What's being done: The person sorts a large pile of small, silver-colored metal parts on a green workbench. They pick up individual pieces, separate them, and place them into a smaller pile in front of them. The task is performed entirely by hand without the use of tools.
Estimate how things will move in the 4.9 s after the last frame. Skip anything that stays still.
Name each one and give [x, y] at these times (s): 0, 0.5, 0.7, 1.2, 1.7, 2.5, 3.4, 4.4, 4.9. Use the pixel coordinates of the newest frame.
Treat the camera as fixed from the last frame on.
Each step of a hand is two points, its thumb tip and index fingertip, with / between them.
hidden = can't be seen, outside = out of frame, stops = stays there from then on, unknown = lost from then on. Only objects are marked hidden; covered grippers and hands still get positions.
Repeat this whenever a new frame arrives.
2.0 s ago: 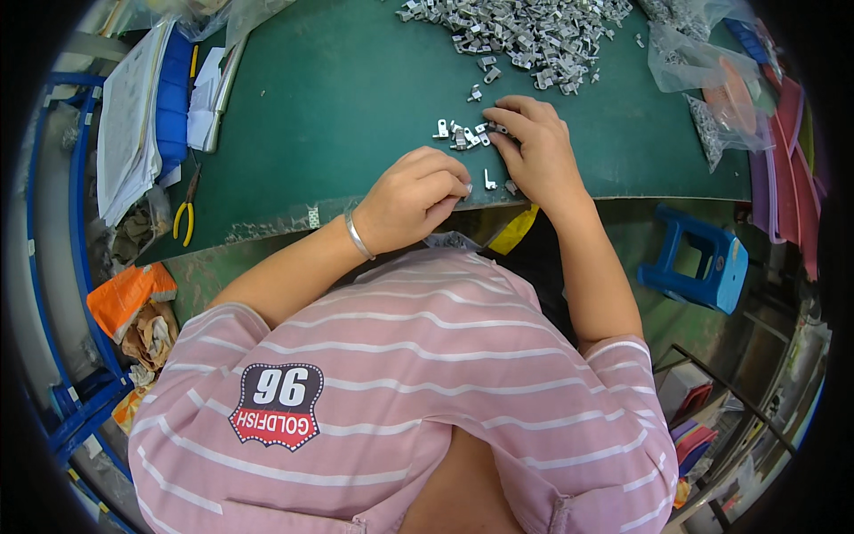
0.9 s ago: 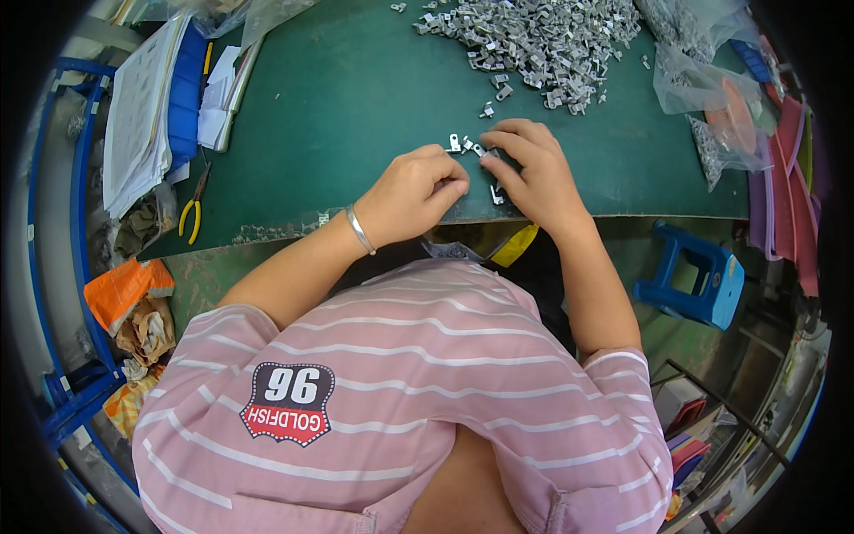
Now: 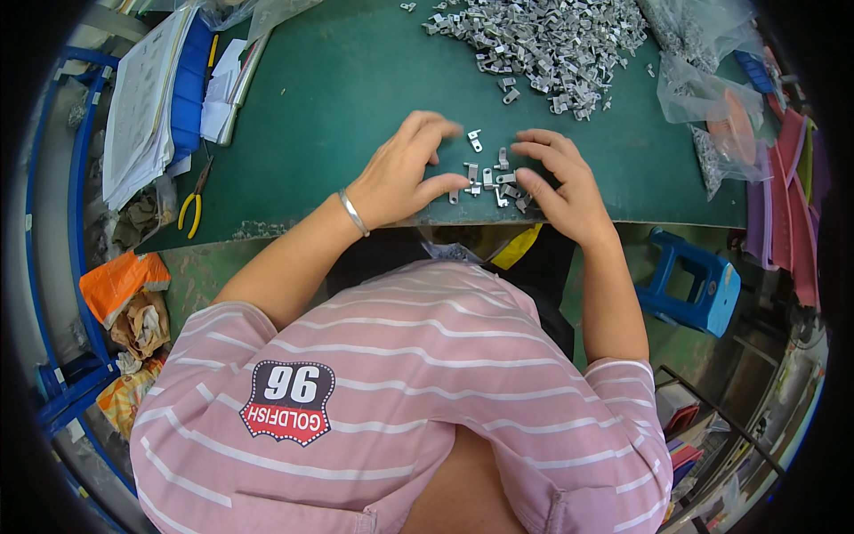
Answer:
small cluster of silver brackets: [491, 183] [487, 237] hidden hidden hidden hidden hidden hidden hidden
batch of silver metal brackets: hidden hidden hidden [532, 72] [504, 137] [496, 130] stops
left hand: [464, 187]/[459, 140] [469, 251]/[482, 231] [468, 253]/[475, 244] [503, 112]/[505, 38] [462, 170]/[473, 136] [472, 211]/[482, 202] [453, 176]/[455, 169] [481, 223]/[486, 191] [467, 189]/[477, 166]
right hand: [517, 177]/[517, 149] [494, 251]/[491, 238] [513, 237]/[509, 226] [565, 79]/[564, 62] [573, 152]/[567, 138] [515, 209]/[517, 194] [523, 197]/[520, 183] [494, 179]/[496, 176] [507, 236]/[501, 228]

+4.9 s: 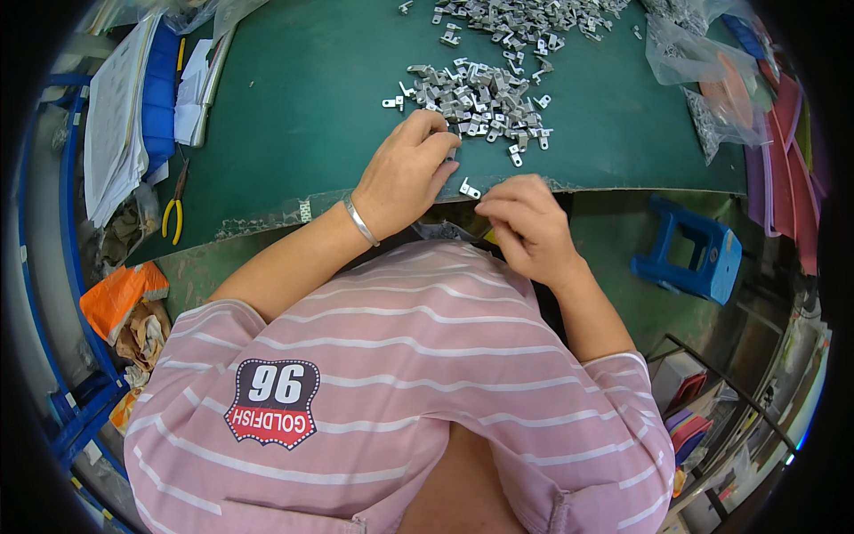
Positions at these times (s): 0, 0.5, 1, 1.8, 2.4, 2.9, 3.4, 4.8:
left hand: [449, 164]/[458, 140] [464, 228]/[473, 219] [462, 174]/[466, 152] [458, 171]/[463, 160] [448, 169]/[450, 158] [463, 150]/[465, 135] outside [456, 170]/[455, 161]
right hand: [496, 211]/[488, 202] [493, 209]/[484, 199] [500, 168]/[500, 148] [506, 167]/[514, 145] [507, 178]/[525, 161] [507, 156]/[511, 143] [504, 158]/[507, 146] [489, 149]/[487, 143]

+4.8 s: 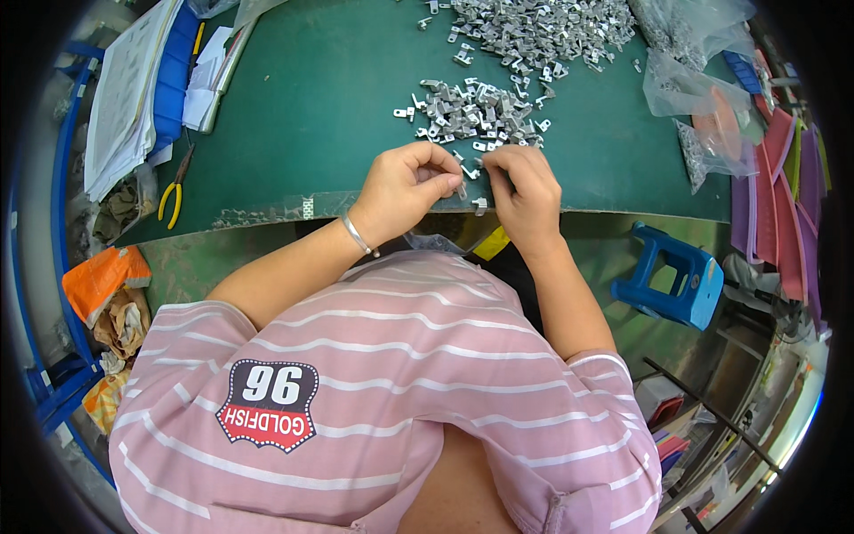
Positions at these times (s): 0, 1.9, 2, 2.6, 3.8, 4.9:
left hand: [456, 183]/[456, 174] [480, 166]/[497, 151] [480, 166]/[495, 152] [472, 215]/[480, 204] [447, 183]/[460, 173] [493, 239]/[501, 220]
right hand: [489, 166]/[489, 159] [492, 216]/[485, 204] [490, 218]/[483, 207] [512, 192]/[512, 182] [511, 180]/[513, 169] [522, 176]/[528, 168]

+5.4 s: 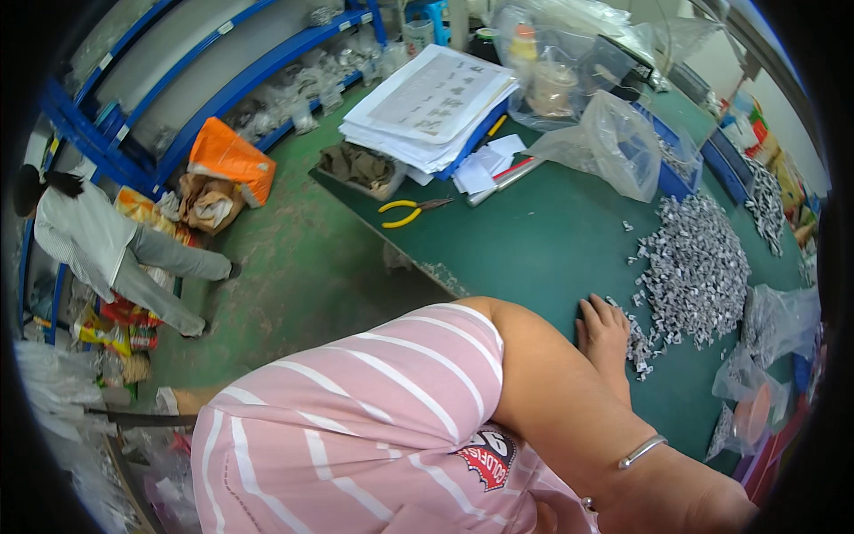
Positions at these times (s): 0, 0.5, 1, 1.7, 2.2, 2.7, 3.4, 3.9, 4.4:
right hand: [583, 323]/[587, 303] [600, 370]/[607, 354] [600, 389]/[609, 376] [586, 383]/[600, 377] [596, 380]/[604, 369] [589, 389]/[593, 379] [583, 398]/[593, 388] [614, 381]/[620, 364] [613, 373]/[620, 366]

